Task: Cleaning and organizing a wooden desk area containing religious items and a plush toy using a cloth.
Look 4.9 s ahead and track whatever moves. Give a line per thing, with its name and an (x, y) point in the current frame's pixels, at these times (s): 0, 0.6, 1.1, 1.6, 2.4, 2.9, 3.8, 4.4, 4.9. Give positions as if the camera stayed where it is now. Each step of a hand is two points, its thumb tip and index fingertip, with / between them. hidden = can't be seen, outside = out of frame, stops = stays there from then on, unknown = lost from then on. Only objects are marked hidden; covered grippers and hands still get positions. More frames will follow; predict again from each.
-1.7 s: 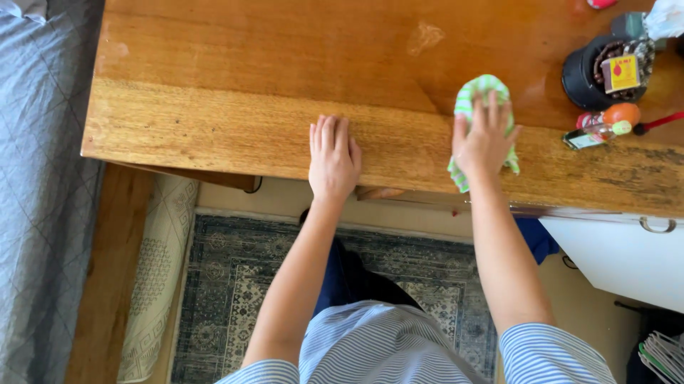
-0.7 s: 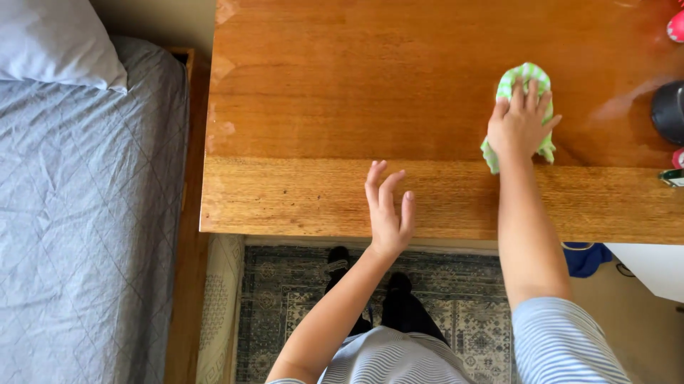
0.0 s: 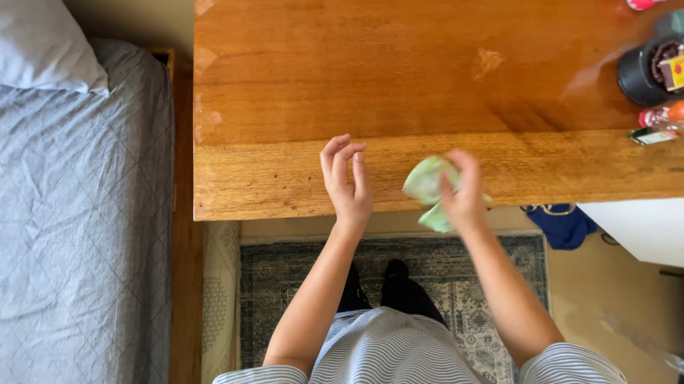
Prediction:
green and white striped cloth: (434, 190) (375, 148) (536, 190) (587, 196) (655, 187) (657, 218) stops
left hand: (357, 153)/(361, 147) (401, 153)/(403, 144) (461, 163)/(464, 159) (589, 196)/(593, 180) (620, 163)/(637, 127) (604, 89)/(608, 70) outside outside outside
right hand: (429, 177)/(438, 160) (367, 169)/(369, 136) (533, 178)/(548, 166) (644, 200)/(641, 182) outside outside outside outside outside

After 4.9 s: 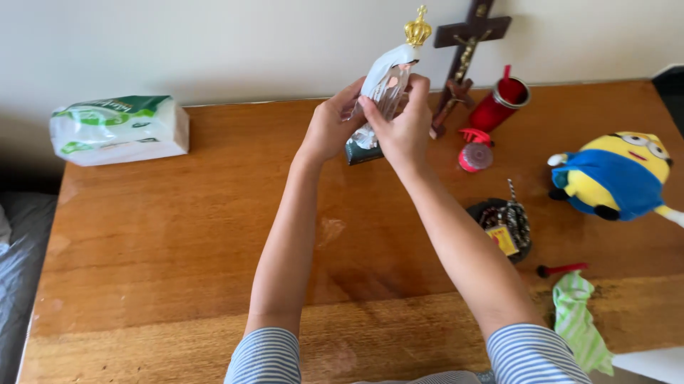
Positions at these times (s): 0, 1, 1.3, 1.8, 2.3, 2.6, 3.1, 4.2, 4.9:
white crowned Virgin Mary statue: (385, 96) (336, 82) (365, 76) stops
large dark wooden crucifix: (467, 51) (467, 51) (467, 51) (487, 52) (474, 58) (443, 58) (418, 59) (425, 44) (425, 44)
small standing crucifix: (450, 107) (450, 107) (456, 110) (463, 113) (474, 116) (454, 127) (435, 130) (433, 119) (437, 102)
red tumbler with straw: (499, 105) (499, 105) (499, 105) (499, 105) (499, 105) (499, 105) (499, 105) (499, 105) (540, 103)
left hand: (369, 113)/(367, 77) (321, 97)/(310, 63) (363, 130)/(357, 117) (454, 90)/(451, 80) (457, 86)/(450, 78) (424, 87)/(417, 78) (398, 89)/(392, 79) (419, 156)/(416, 138) (485, 150)/(481, 131)
right hand: (362, 100)/(399, 72) (317, 85)/(354, 67) (437, 76)/(465, 64) (478, 96)/(485, 93) (489, 104)/(491, 97) (471, 114)/(469, 108) (446, 119)/(443, 110) (437, 107)/(435, 98) (526, 98)/(550, 65)

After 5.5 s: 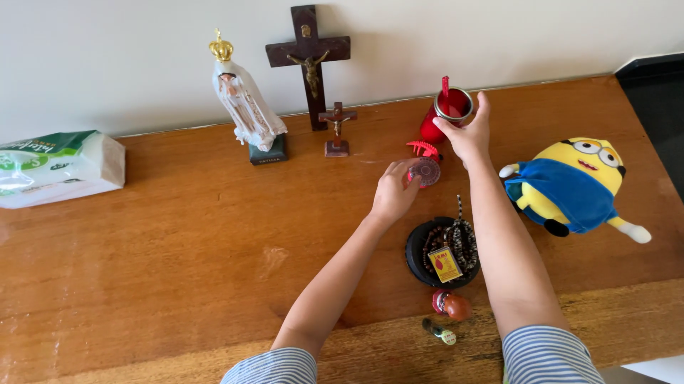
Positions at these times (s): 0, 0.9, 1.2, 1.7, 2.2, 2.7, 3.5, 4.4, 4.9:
red tumbler with straw: (447, 115) (395, 136) (333, 174) (224, 172) (222, 158) (213, 163) stops
round red tin with patterned lid: (423, 172) (423, 172) (423, 172) (423, 172) (423, 172) (423, 172) (420, 157) (244, 209) (239, 208)
left hand: (418, 179)/(417, 158) (362, 187)/(358, 169) (345, 210)/(319, 181) (252, 190)/(220, 175) (246, 179)/(217, 163) (271, 197)/(239, 179) (396, 178)/(395, 152) (239, 230)/(233, 215) (307, 245)/(299, 225)
right hand: (435, 119)/(481, 92) (388, 144)/(420, 111) (328, 191)/(352, 150) (220, 190)/(246, 142) (223, 169)/(245, 137) (304, 175)/(318, 159) (404, 159)/(441, 153) (236, 224)/(247, 188) (309, 241)/(314, 212)

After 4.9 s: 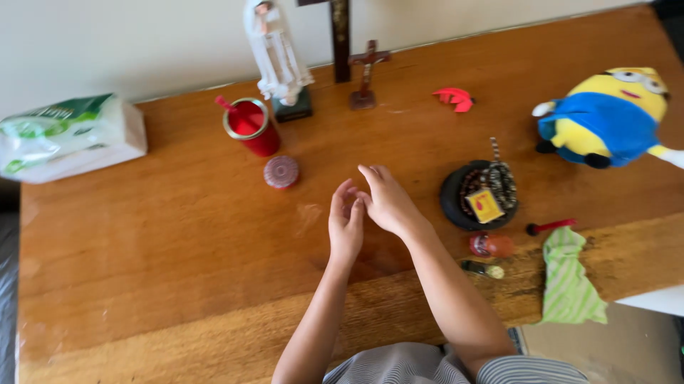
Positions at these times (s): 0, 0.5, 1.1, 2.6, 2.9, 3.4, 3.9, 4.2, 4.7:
small red plastic shrimp-shaped toy: (455, 99) (455, 99) (454, 130) outside outside outside outside (456, 374) (392, 352)
white drawer with wooden front and metal handle: hidden hidden hidden (443, 281) (456, 314) (483, 354) outside stops
left hand: (358, 199)/(347, 180) (453, 118)/(455, 95) (448, 132)/(450, 127) (452, 328)/(446, 294) (458, 372)/(457, 334) outside outside outside/(423, 378) outside/(396, 382)
right hand: (361, 195)/(363, 166) (485, 147)/(493, 125) (473, 149)/(474, 127) outside/(514, 370) outside/(539, 383) outside (545, 379)/(541, 372) (450, 362)/(449, 354) (387, 337)/(391, 340)

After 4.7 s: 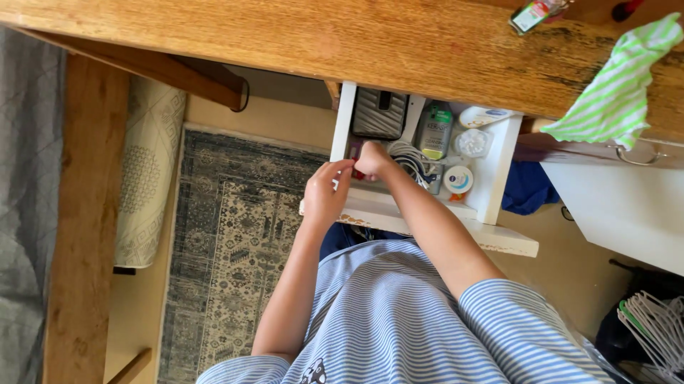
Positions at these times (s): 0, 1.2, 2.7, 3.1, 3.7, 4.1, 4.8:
small red plastic shrimp-shaped toy: (358, 173) (365, 157) hidden hidden hidden hidden hidden
white drawer with wooden front and metal handle: (421, 190) (422, 176) (443, 96) (443, 96) (443, 96) (443, 96) hidden
small green bottle with pale cap: (531, 15) (531, 15) (531, 15) (531, 15) (531, 15) (497, 14) outside
left hand: (348, 170)/(351, 160) (349, 177)/(350, 158) (364, 63)/(347, 34) (368, 53)/(361, 45) (499, 53)/(506, 6) (489, 46)/(491, 19) outside
right hand: (358, 165)/(361, 170) (428, 202)/(436, 188) (478, 112)/(517, 93) (489, 114)/(526, 92) (539, 60)/(555, 57) (516, 26)/outside (387, 2)/outside

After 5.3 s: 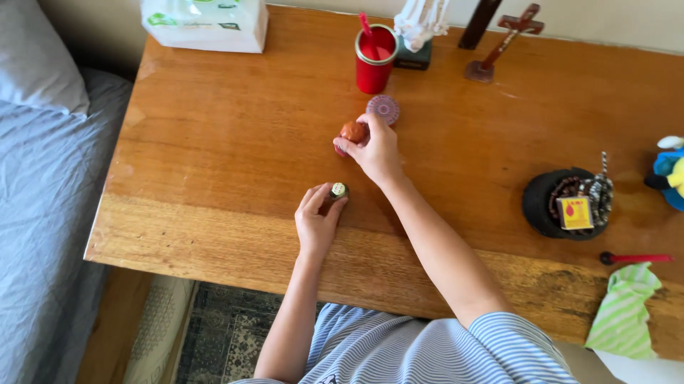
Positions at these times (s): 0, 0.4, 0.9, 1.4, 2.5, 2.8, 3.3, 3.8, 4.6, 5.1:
round red tin with patterned lid: (383, 110) (383, 110) (383, 110) (383, 110) (370, 115) (375, 121) (384, 120) stops
small bottle with round orange cap: (351, 137) (329, 116) (326, 126) (326, 126) (327, 115) (333, 112) stops
small green bottle with pale cap: (336, 193) (338, 176) (364, 176) (398, 152) (348, 96) stops
yellow matchbox: (575, 213) (575, 213) (575, 213) (575, 213) (575, 213) (575, 213) (575, 213) (584, 202) (506, 207) (493, 206)
black and white bead rosary: (601, 195) (601, 195) (601, 195) (601, 195) (601, 195) (601, 195) (601, 195) (583, 185) (585, 210) (601, 210)
round black dish with brown beads: (565, 204) (565, 204) (565, 204) (565, 204) (565, 204) (565, 204) (565, 204) (562, 191) (531, 175) (529, 173)
left hand: (343, 198)/(331, 185) (345, 183)/(335, 167) (366, 186)/(359, 168) (348, 157)/(335, 140) (329, 129)/(310, 107) (352, 168)/(335, 145) (495, 219)/(495, 196) (544, 208)/(541, 170) (480, 224)/(470, 187) (473, 215)/(464, 180)
right hand: (337, 139)/(359, 121) (319, 128)/(335, 106) (383, 176)/(376, 162) (393, 161)/(400, 148) (361, 122)/(373, 92) (378, 134)/(400, 104) (586, 233)/(601, 223) (567, 221)/(591, 200) (562, 230)/(571, 223) (516, 186)/(555, 167)

